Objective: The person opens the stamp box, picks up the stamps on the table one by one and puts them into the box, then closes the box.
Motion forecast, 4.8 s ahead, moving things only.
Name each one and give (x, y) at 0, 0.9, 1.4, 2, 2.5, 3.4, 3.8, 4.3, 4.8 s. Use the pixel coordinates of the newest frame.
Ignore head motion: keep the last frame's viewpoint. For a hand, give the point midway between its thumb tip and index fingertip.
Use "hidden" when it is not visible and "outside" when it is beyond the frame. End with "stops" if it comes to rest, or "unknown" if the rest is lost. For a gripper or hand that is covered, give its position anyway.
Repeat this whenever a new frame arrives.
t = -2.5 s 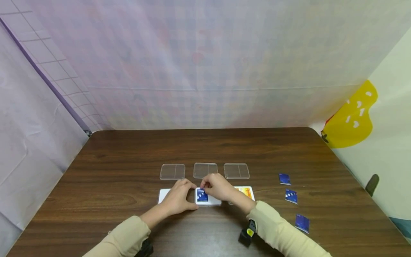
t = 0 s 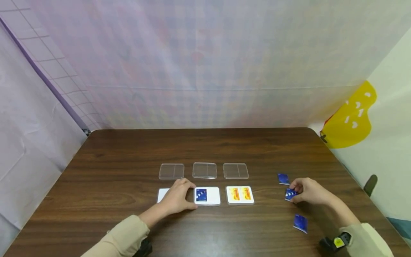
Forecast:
blue stamp with white moon pattern: (291, 194) (281, 192) (252, 190) (219, 191) (214, 194) stops
right hand: (293, 194) (286, 184) (257, 183) (225, 184) (220, 187) (220, 188) (220, 187) (235, 182) (274, 172)

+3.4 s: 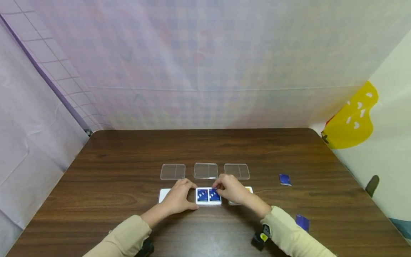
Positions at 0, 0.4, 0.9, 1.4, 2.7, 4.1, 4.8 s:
dark blue stamp: (284, 179) (284, 179) (284, 179) hidden (285, 179) (285, 178) (276, 177)
left hand: (204, 195) (204, 195) (198, 191) (172, 193) (169, 197) stops
right hand: (221, 188) (221, 188) (236, 183) (275, 172) (288, 179) (290, 176) (281, 171)

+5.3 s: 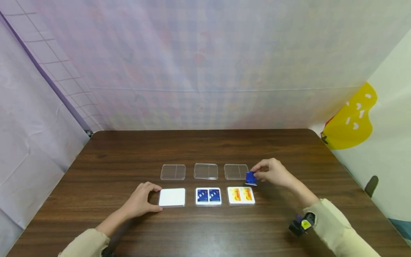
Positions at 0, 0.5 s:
dark blue stamp: (251, 178) (220, 181)
right hand: (258, 172) (229, 175)

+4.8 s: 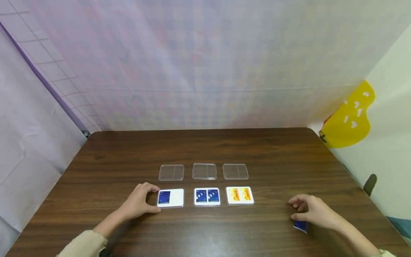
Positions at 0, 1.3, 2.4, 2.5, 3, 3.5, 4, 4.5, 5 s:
dark blue stamp: (300, 225) (292, 217) (219, 193) (207, 190) (181, 194) (177, 196) stops
right hand: (291, 207) (293, 207) (225, 185) (214, 183) (187, 187) (182, 189) (181, 190) (181, 189) (182, 181)

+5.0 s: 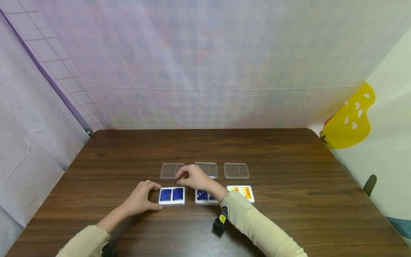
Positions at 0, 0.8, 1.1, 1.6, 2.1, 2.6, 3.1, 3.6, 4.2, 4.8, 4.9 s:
clear plastic box lid: (172, 171) (172, 171) (173, 170) (172, 171) (172, 176) (173, 193) (171, 195) (171, 196) (171, 196) (165, 194) (165, 194)
right hand: (184, 179) (186, 167) (187, 169) (186, 170) (188, 175) (189, 191) (187, 195) (187, 194) (188, 189) (215, 166) (216, 167)

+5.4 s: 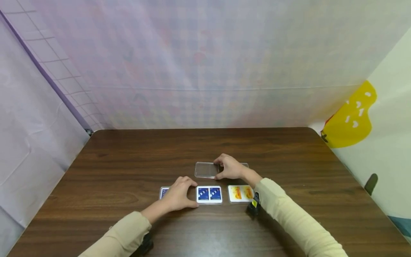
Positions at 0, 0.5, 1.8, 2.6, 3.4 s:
clear plastic box lid: (207, 170) (206, 168) (210, 195) (209, 195) (219, 193)
right hand: (220, 170) (220, 168) (224, 194) (223, 193) unknown

